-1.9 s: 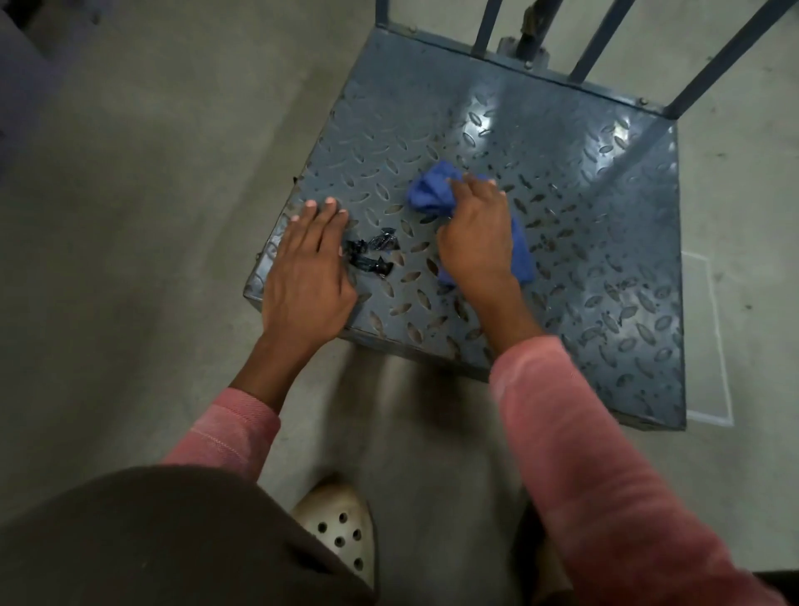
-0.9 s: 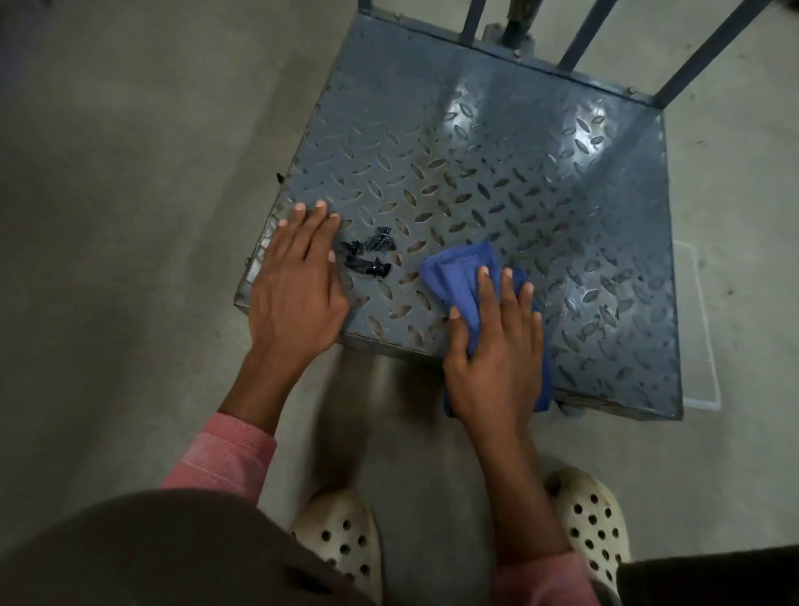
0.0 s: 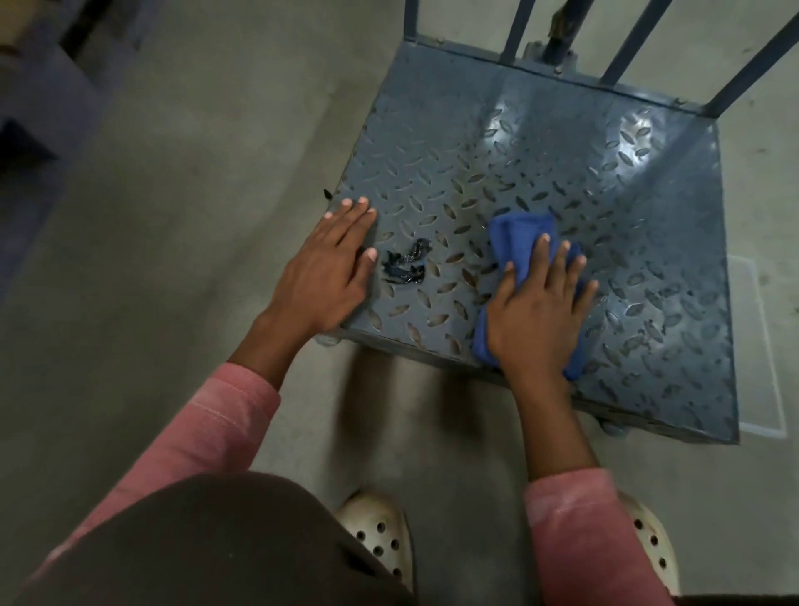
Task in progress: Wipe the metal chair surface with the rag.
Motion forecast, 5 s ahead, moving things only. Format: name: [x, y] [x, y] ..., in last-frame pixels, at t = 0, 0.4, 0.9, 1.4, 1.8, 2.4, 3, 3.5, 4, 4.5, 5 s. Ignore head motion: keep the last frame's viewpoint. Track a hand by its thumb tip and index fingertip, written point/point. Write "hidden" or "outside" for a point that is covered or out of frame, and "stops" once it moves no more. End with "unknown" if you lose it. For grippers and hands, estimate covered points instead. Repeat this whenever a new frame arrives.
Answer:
blue rag: [531, 285] [524, 226] [497, 133] [428, 190] [457, 117] [434, 86] [470, 180] [448, 139] [436, 181] [428, 216] [419, 261]
black plastic scraps: [406, 262] [406, 262] [406, 262] [406, 262] [406, 262] [406, 262] [406, 262] [406, 262] [406, 262] [406, 262] [392, 323]
left hand: [373, 250]/[369, 210] [368, 165]/[383, 139] [370, 129]/[391, 106] [371, 133]/[381, 102] [364, 138]/[375, 103] [368, 132]/[376, 99] [368, 132]/[371, 102] [364, 136]/[370, 105] [366, 142]/[373, 108] [365, 162]/[372, 127] [362, 170]/[365, 132]
right hand: [514, 271]/[553, 242] [500, 208]/[528, 177] [471, 111]/[487, 85] [402, 194]/[388, 155] [433, 98]/[439, 71] [418, 80]/[415, 57] [458, 185]/[450, 134] [425, 127]/[428, 96] [441, 178]/[417, 141] [434, 215]/[403, 184] [418, 255]/[381, 218]

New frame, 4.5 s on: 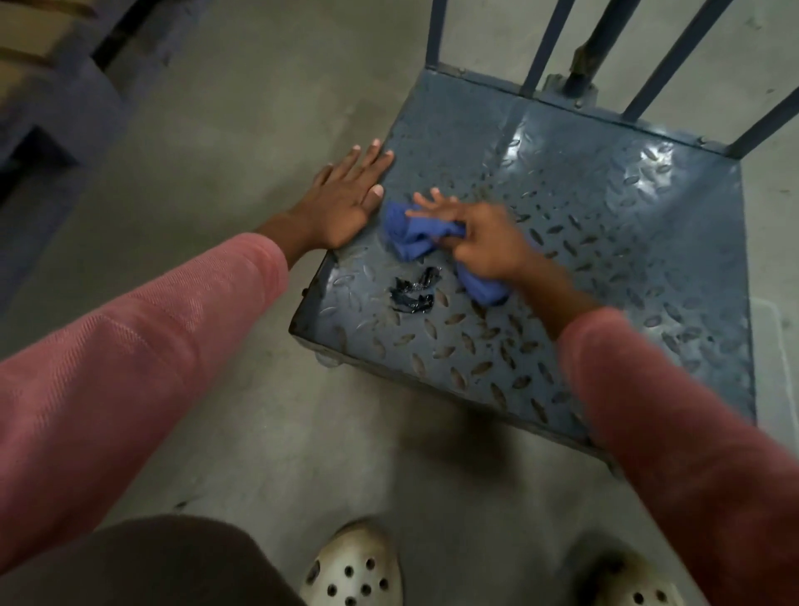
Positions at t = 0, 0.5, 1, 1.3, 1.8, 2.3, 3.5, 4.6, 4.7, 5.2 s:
blue rag: [439, 244] [428, 289] [428, 283] [425, 280] [495, 350] [416, 352] [423, 362] [410, 312] [424, 302] [402, 291]
black plastic scraps: [413, 291] [398, 350] [348, 452] stops
left hand: [379, 186]/[388, 152] [375, 194]/[381, 156] [372, 196]/[378, 159] [367, 203]/[373, 167] [353, 237]/[358, 198] [345, 255]/[351, 215] [331, 270]/[335, 232] [317, 277]/[323, 240] stops
right hand: [445, 243]/[416, 210] [427, 283]/[391, 244] [428, 281]/[391, 241] [414, 285]/[387, 239] [488, 347]/[480, 292] [404, 355]/[403, 288] [405, 371]/[386, 309] [397, 327]/[372, 270] [415, 300]/[387, 248] [393, 305]/[358, 247]

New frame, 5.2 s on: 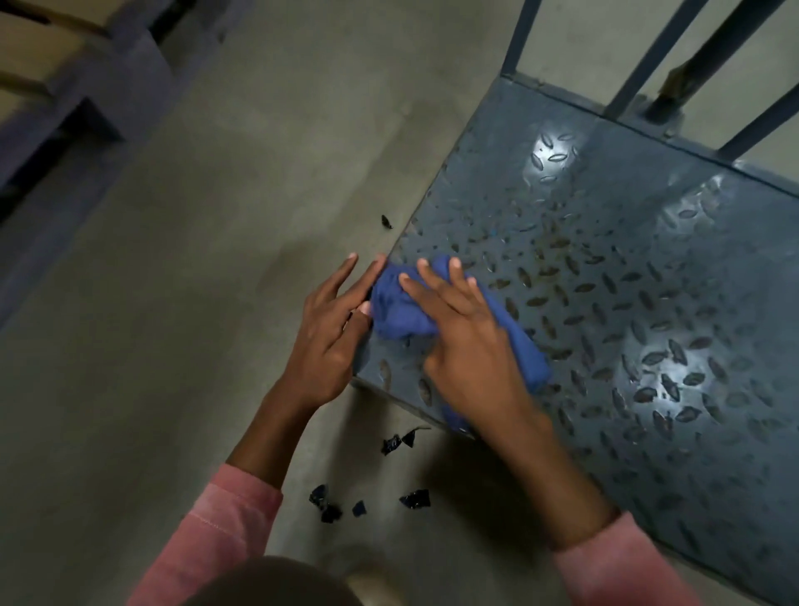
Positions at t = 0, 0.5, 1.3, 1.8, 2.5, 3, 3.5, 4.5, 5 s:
blue rag: [454, 327] [454, 287] [442, 242] [534, 357] [448, 270] [460, 288] [436, 333] [467, 405] [386, 357]
left hand: [364, 301]/[375, 257] [363, 301]/[374, 260] [366, 298]/[374, 258] [363, 297]/[377, 261] [368, 300]/[378, 270] [332, 328]/[362, 291] [328, 364]/[345, 314] [322, 442]/[355, 392] [308, 432]/[344, 410]
right hand: [441, 340]/[412, 273] [445, 297]/[420, 235] [424, 252]/[407, 200] [525, 361]/[547, 294] [428, 273]/[430, 213] [443, 292]/[447, 229] [410, 329]/[417, 263] [458, 423]/[429, 348] [351, 365]/[337, 307]

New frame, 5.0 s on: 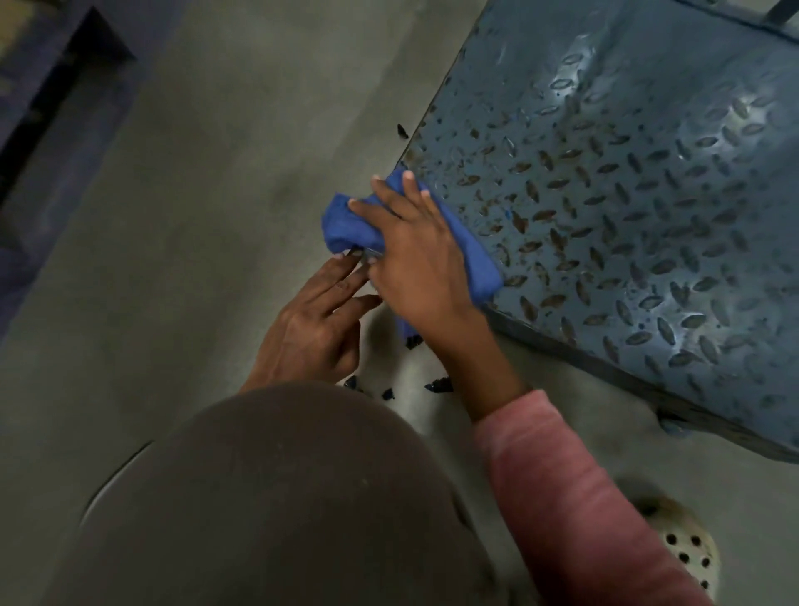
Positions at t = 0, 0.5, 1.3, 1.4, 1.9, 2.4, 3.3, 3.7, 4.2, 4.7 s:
blue rag: [409, 244] [492, 294] [455, 239] [464, 238] [565, 279] [506, 205] [601, 270] [771, 356] [777, 380] outside
left hand: [340, 310]/[372, 294] [376, 302]/[387, 262] [397, 277]/[399, 240] [421, 268]/[414, 230] [466, 257]/[452, 200] [463, 257]/[442, 201] [526, 285]/[514, 217] [563, 296]/[551, 223] [612, 322]/[611, 249] [637, 338]/[654, 264]
right hand: [376, 252]/[361, 196] [469, 307]/[447, 245] [419, 241]/[434, 189] [429, 229]/[450, 180] [530, 276]/[570, 216] [483, 215]/[502, 150] [569, 244]/[595, 201] [756, 317]/outside [769, 350]/outside outside

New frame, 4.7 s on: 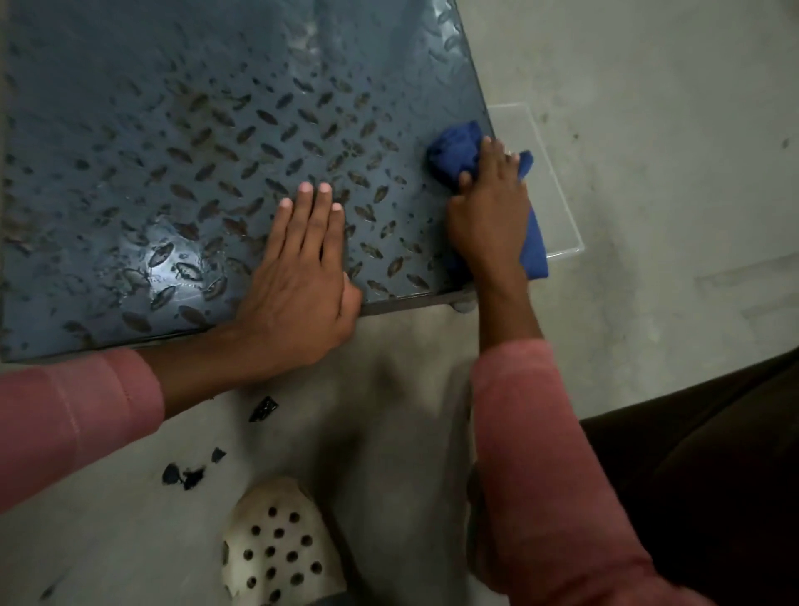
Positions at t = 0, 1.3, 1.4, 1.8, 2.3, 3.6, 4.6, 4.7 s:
blue rag: [484, 194] [398, 221] [449, 244] [386, 172] [415, 226] [213, 201] [156, 137] [148, 81]
left hand: [349, 272]/[329, 201] [344, 257]/[318, 180] [346, 257]/[321, 176] [343, 258]/[317, 181] [335, 260]/[301, 187] [83, 214]/[46, 170] [18, 134]/outside [43, 115]/outside
right hand: [468, 184]/[494, 143] [378, 204]/[392, 160] [431, 226]/[455, 185] [361, 153]/[378, 110] [390, 208]/[414, 160] [167, 223]/[142, 165] [89, 123]/[75, 76] [78, 60]/[63, 15]

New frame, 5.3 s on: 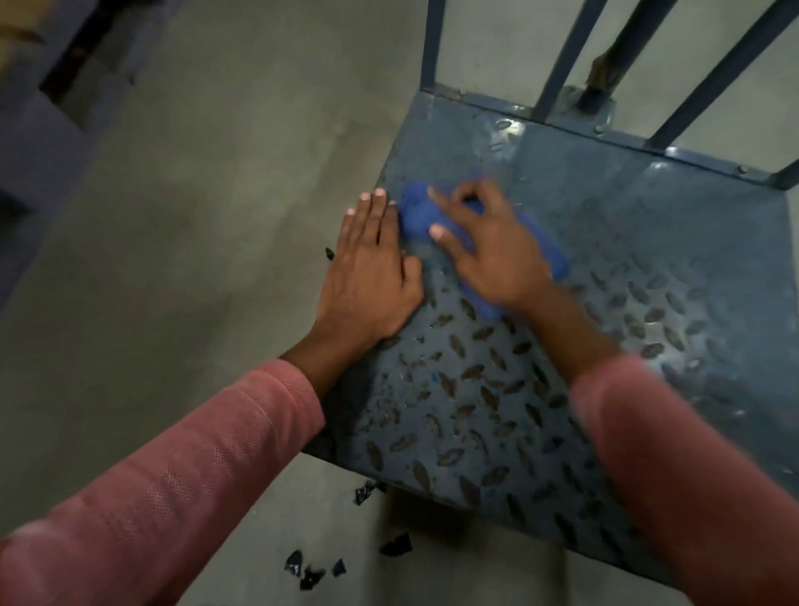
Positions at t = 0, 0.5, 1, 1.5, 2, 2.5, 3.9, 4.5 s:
blue rag: [477, 244] [535, 269] [464, 321] [510, 395] [503, 359] [454, 172] [649, 200] [482, 138]
left hand: [409, 257]/[387, 208] [409, 253]/[396, 201] [396, 253]/[396, 205] [398, 265]/[391, 216] [389, 265]/[385, 223] [424, 208]/[386, 168] [445, 214]/[417, 171] [440, 216]/[416, 172]
right hand: [436, 226]/[436, 194] [513, 258]/[520, 232] [443, 326]/[425, 294] [503, 401]/[485, 355] [492, 377]/[486, 321] [431, 180]/[425, 145] [624, 191]/[637, 160] [470, 136]/[468, 103]

